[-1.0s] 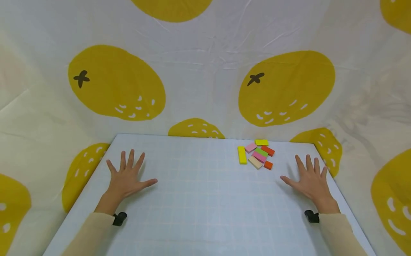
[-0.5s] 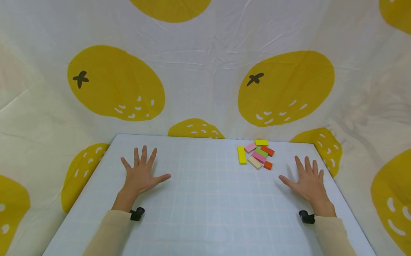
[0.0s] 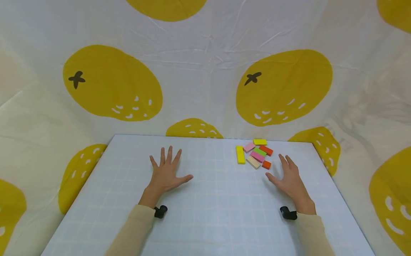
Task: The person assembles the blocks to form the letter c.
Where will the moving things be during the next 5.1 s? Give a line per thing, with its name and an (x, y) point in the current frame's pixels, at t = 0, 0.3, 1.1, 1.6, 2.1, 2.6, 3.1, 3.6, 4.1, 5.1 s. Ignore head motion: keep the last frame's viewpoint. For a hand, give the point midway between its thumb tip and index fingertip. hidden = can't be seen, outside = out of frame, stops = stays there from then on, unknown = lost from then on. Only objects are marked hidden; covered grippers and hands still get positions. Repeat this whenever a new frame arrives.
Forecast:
long yellow block: (240, 154) (240, 154) (240, 154) (240, 154) (240, 154) (241, 155) (236, 157) (222, 162) (208, 167) (191, 177)
natural wood block: (253, 162) (253, 162) (253, 162) (251, 163) (250, 162) (249, 163) (249, 166) (243, 171) (229, 179) (208, 192)
left hand: (185, 164) (201, 165) unknown
right hand: (274, 165) (263, 164) (250, 164) (248, 164) (247, 163) (247, 166) (247, 168) (241, 173) (227, 181) (205, 196)

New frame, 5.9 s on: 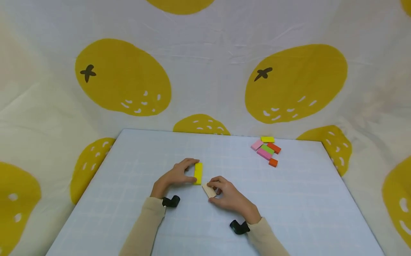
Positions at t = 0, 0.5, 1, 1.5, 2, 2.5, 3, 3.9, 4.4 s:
natural wood block: (209, 191) (204, 193) (204, 193) stops
right hand: (206, 195) (203, 197) (202, 197) (201, 198) (200, 198) (200, 198) (200, 198) (202, 195) (215, 181)

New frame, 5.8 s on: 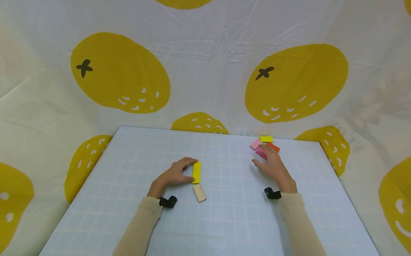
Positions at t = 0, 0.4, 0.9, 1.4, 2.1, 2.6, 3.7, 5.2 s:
bright pink block: (260, 152) (260, 152) (260, 152) (259, 155) (256, 156) (256, 156) (247, 153) (219, 154)
right hand: (256, 154) (264, 153) (264, 155) (258, 157) (256, 157) (256, 158) (246, 155) (216, 155)

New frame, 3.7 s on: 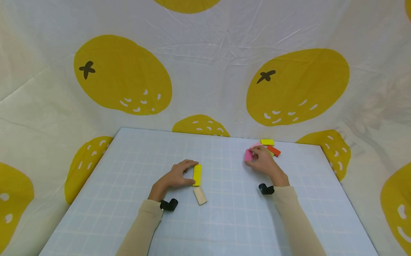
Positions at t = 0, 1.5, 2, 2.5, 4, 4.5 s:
bright pink block: (248, 156) (220, 156) (215, 156) (208, 158) (204, 158) (202, 158)
right hand: (247, 158) (217, 158) (211, 158) (205, 159) (202, 158) (201, 159)

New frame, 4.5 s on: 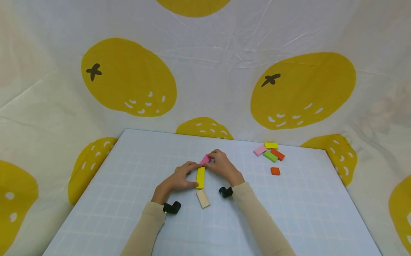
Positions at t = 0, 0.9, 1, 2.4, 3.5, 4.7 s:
right hand: (204, 161) (205, 160) (205, 160) (229, 151) (253, 146) (258, 150)

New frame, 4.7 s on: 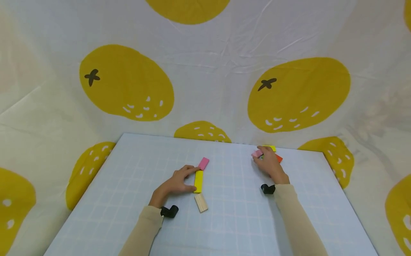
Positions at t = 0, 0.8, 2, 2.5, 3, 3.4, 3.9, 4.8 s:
light pink block: (257, 154) (252, 155) (248, 157) (248, 158) (246, 158) (244, 157) (239, 156) (228, 154)
right hand: (256, 153) (255, 154) (245, 159) (244, 159) (244, 159) (242, 159) (237, 157) (225, 155)

